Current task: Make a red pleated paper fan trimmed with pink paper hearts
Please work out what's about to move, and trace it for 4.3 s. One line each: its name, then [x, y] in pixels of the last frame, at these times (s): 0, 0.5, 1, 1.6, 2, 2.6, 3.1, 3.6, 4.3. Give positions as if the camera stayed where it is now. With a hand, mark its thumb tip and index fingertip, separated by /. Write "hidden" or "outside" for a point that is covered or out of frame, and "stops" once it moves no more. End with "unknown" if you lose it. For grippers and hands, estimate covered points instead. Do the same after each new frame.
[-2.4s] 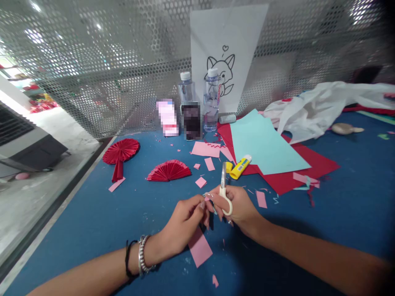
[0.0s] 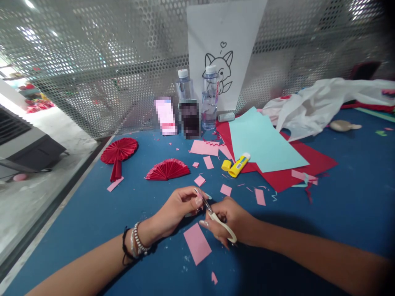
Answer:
small folded pink paper piece: [199, 197] [199, 194] [199, 193] [198, 192] [201, 193] [201, 194] [201, 193] [200, 193] [197, 188]
left hand: [204, 199]/[205, 202] [204, 196]/[203, 202] [203, 194]/[204, 199] [203, 194]/[206, 200] [205, 198]/[207, 200] [206, 199]/[207, 200] [205, 198]/[206, 202] [203, 192]/[207, 198] [195, 186]/[196, 202]
right hand: [205, 227]/[214, 234] [212, 226]/[222, 235] [210, 222]/[221, 232] [211, 227]/[217, 234] [214, 225]/[218, 231] [210, 222]/[222, 227] [210, 226]/[221, 231] [211, 225]/[221, 231] [204, 217]/[208, 224]

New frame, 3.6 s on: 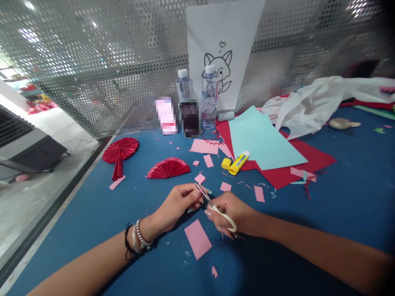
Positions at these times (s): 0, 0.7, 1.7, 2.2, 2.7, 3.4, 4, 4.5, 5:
white-handled scissors: [214, 207] [209, 208] [207, 207] [209, 210] [213, 205] [219, 204] [218, 202] [220, 199] [212, 210]
small folded pink paper piece: [200, 190] [197, 185] [197, 186] [199, 185] [196, 185] [198, 189] [197, 188] [189, 181] [194, 186]
left hand: [203, 189]/[207, 195] [195, 183]/[196, 199] [196, 182]/[195, 199] [197, 187]/[199, 200] [192, 185]/[194, 197] [195, 186]/[195, 198] [194, 185]/[194, 198] [188, 179]/[192, 190] [191, 183]/[194, 195]
right hand: [211, 221]/[221, 226] [204, 213]/[209, 221] [202, 214]/[208, 223] [201, 217]/[212, 227] [207, 214]/[216, 223] [216, 206]/[226, 212] [216, 205]/[223, 209] [218, 206]/[210, 183] [211, 203]/[202, 199]

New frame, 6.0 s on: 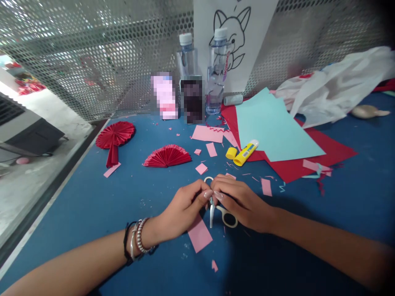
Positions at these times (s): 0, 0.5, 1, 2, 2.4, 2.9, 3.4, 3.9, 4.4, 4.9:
left hand: [211, 190]/[212, 202] [213, 193]/[212, 204] [215, 197]/[216, 205] [212, 193]/[214, 200] [210, 188]/[209, 196] [214, 194]/[208, 202] [212, 197]/[212, 207] [208, 191]/[207, 207] [206, 188]/[205, 204] [209, 194]/[208, 210]
right hand: [217, 193]/[219, 206] [217, 195]/[221, 208] [217, 192]/[223, 209] [218, 190]/[221, 207] [214, 195]/[219, 207] [215, 197]/[225, 209] [217, 199]/[225, 215] [213, 195]/[225, 210] [218, 199]/[214, 196] [215, 202]/[219, 205]

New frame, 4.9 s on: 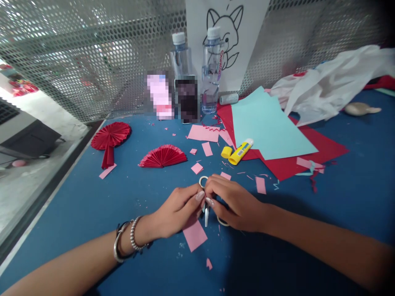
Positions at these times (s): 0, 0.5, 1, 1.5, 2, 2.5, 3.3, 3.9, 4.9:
left hand: [203, 194]/[202, 209] [207, 202]/[202, 209] [205, 199]/[202, 211] [207, 200]/[203, 210] [206, 198]/[204, 210] [204, 194]/[190, 208] [204, 196]/[198, 212] [204, 194]/[197, 211] [205, 190]/[208, 207]
right hand: [209, 201]/[213, 204] [210, 204]/[211, 205] [210, 205]/[214, 206] [211, 203]/[211, 205] [211, 200]/[215, 205] [208, 200]/[213, 206] [208, 200]/[214, 207] [209, 197]/[215, 205] [215, 194]/[214, 192]

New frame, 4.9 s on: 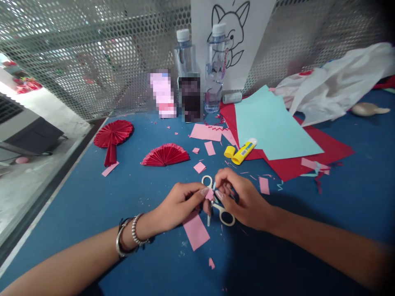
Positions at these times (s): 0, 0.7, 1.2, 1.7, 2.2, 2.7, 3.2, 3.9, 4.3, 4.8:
small folded pink paper piece: [210, 194] [209, 189] [210, 188] [207, 188] [210, 185] [210, 185] [208, 188] stops
left hand: [208, 190]/[211, 207] [209, 191]/[217, 198] [211, 190]/[217, 197] [208, 189]/[218, 193] [209, 193]/[219, 185] [209, 187]/[221, 194] [207, 192]/[213, 201] [204, 189]/[210, 202] stops
right hand: [219, 194]/[218, 192] [214, 185]/[213, 190] [216, 179]/[211, 181] [209, 183]/[211, 190] [211, 180]/[215, 186] [211, 180]/[214, 186] [208, 184]/[210, 186] [214, 186]/[214, 186] [213, 191]/[211, 191] [214, 187]/[213, 187]

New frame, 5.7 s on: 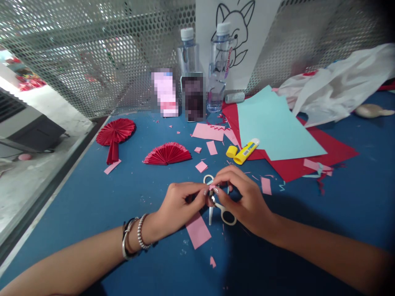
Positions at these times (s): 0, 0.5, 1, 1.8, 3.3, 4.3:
small folded pink paper piece: [212, 187] [210, 188] [210, 187] [203, 182] [212, 191] [206, 194]
left hand: [208, 190]/[214, 203] [207, 188]/[216, 203] [208, 188]/[219, 198] [203, 181]/[214, 191] [211, 196]/[217, 186] [205, 190]/[212, 200]
right hand: [217, 189]/[213, 188] [216, 192]/[212, 190] [215, 190]/[212, 187] [216, 195]/[205, 182] [219, 194]/[213, 195] [214, 197]/[211, 203]

